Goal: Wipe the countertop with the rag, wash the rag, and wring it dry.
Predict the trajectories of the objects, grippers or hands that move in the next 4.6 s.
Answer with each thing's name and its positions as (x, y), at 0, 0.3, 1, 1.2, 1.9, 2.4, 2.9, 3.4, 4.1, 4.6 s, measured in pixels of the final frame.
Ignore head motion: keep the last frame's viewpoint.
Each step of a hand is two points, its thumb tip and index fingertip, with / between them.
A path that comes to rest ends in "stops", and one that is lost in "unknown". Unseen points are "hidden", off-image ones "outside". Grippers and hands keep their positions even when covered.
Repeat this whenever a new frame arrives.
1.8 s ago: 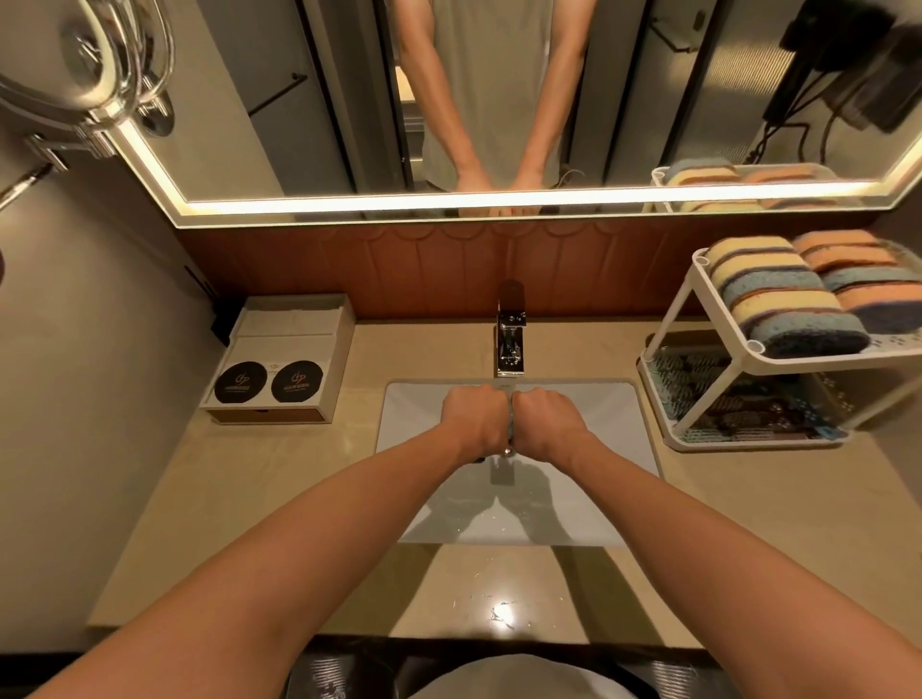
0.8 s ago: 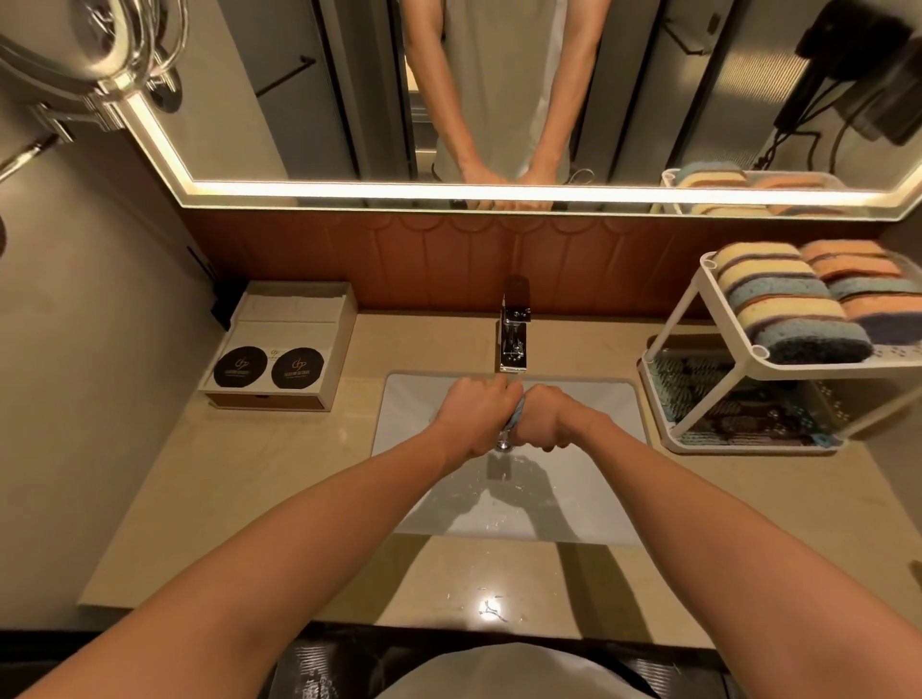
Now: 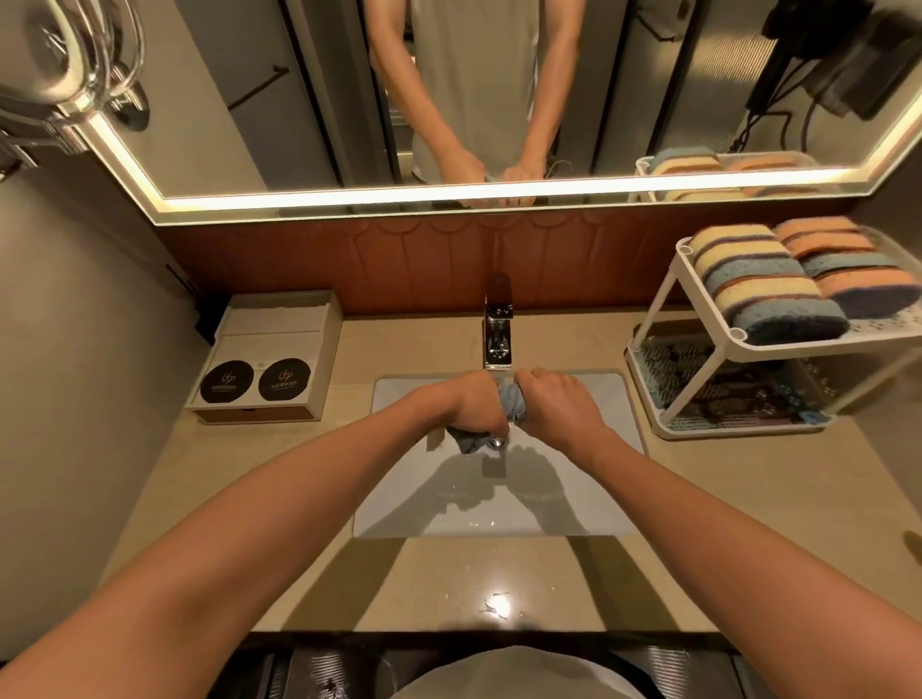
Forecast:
blue striped rag: (504, 409) (505, 407) (510, 392) (512, 406) (509, 414) (505, 393) (507, 395) (489, 395) stops
left hand: (497, 430)/(494, 420) (478, 414)/(485, 400) (489, 400)/(496, 369) (481, 399)/(493, 382) (496, 430)/(501, 392) (493, 384)/(504, 361) (492, 387)/(501, 364) (490, 409)/(470, 373) (450, 333)/(462, 349) (485, 306)/(488, 337)
right hand: (524, 411)/(523, 390) (524, 421)/(524, 417) (524, 413)/(523, 403) (516, 442)/(522, 429) (512, 435)/(520, 423) (507, 420)/(514, 420) (505, 424)/(512, 418) (479, 389)/(477, 384) (510, 376)/(513, 373) (483, 376)/(482, 344)

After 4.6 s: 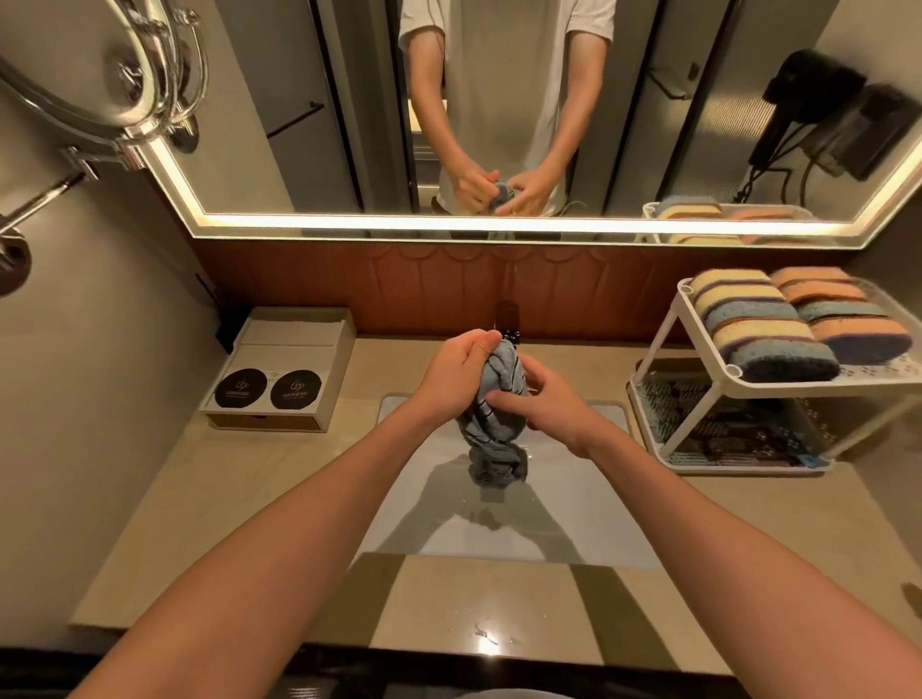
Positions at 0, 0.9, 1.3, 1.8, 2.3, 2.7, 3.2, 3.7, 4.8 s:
left hand: (494, 329)/(495, 359) (432, 362)/(451, 349) (419, 349)/(428, 351) (411, 347)/(420, 339) (446, 357)/(448, 345) (426, 322)/(463, 343) (497, 381)/(502, 380) (452, 327)/(462, 358) (387, 388)/(399, 356)
right hand: (488, 396)/(489, 365) (543, 350)/(546, 339) (544, 366)/(552, 352) (562, 356)/(552, 362) (531, 349)/(526, 363) (493, 358)/(501, 362) (522, 321)/(499, 332) (534, 372)/(512, 378) (552, 386)/(596, 372)

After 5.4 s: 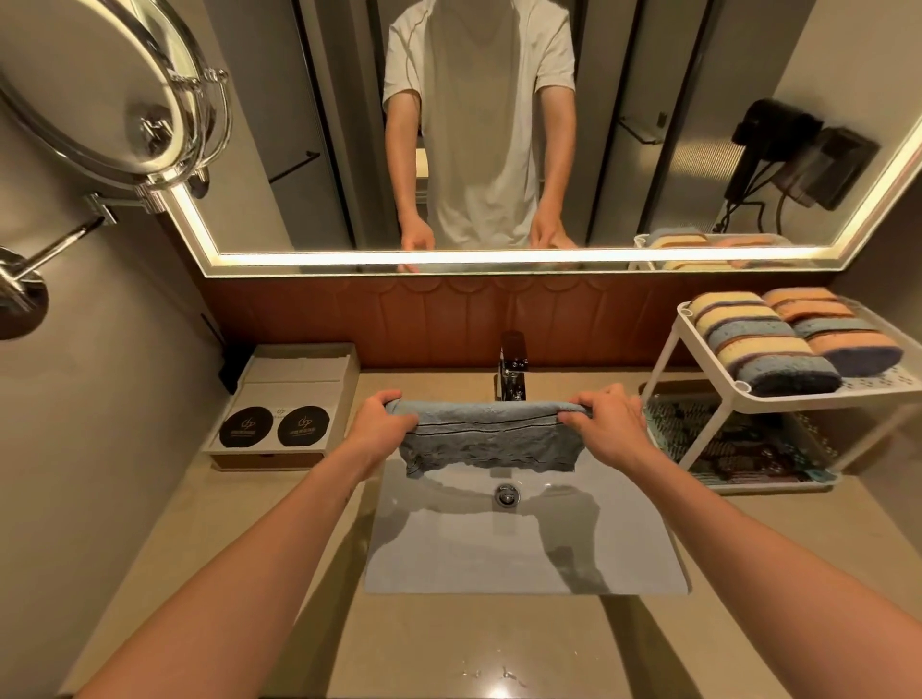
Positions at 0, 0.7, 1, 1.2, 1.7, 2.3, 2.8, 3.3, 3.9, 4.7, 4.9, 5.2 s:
blue striped rag: (490, 435) (489, 449) (490, 458) (505, 454) (510, 468) (539, 431) (519, 432) (505, 435) (500, 447) (637, 506) (730, 522) (815, 578)
left hand: (412, 415)/(401, 394) (413, 386)/(435, 382) (468, 403)/(489, 402) (486, 413)/(490, 375) (506, 406)/(506, 398) (500, 427)/(502, 406) (486, 393)/(494, 393) (493, 384)/(502, 368) (535, 396)/(518, 412) (654, 457)/(660, 482) (721, 518)/(708, 500) (794, 541)/(786, 533)
right hand: (561, 409)/(560, 414) (520, 425)/(502, 423) (501, 424)/(485, 422) (500, 419)/(493, 401) (504, 421)/(521, 400) (543, 384)/(549, 390) (546, 423)/(540, 394) (506, 427)/(505, 404) (512, 415)/(492, 416) (664, 443)/(662, 448) (758, 468)/(752, 470) (844, 514)/(843, 523)

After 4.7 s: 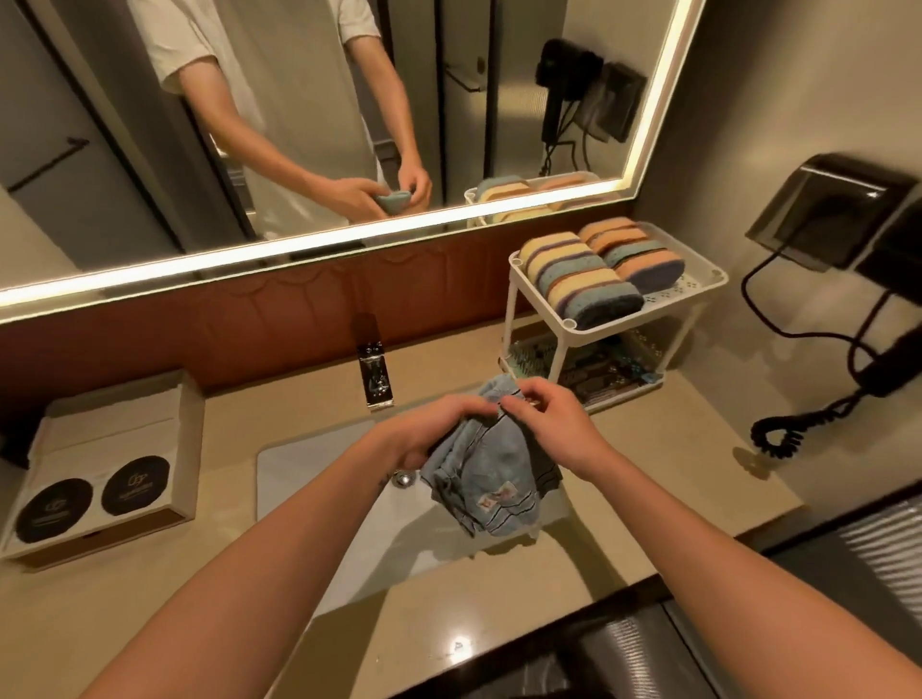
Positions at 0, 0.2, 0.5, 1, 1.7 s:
blue striped rag: (491, 464) (573, 449) (646, 469) (652, 475) (630, 473)
left hand: (497, 414)/(508, 434) (564, 449)/(556, 433) (627, 445)/(622, 439) (613, 440)/(600, 427) (641, 498)/(615, 450)
right hand: (504, 397)/(504, 402) (586, 395)/(583, 397) (658, 409)/(659, 417) (671, 435)/(663, 417) (642, 486)/(628, 445)

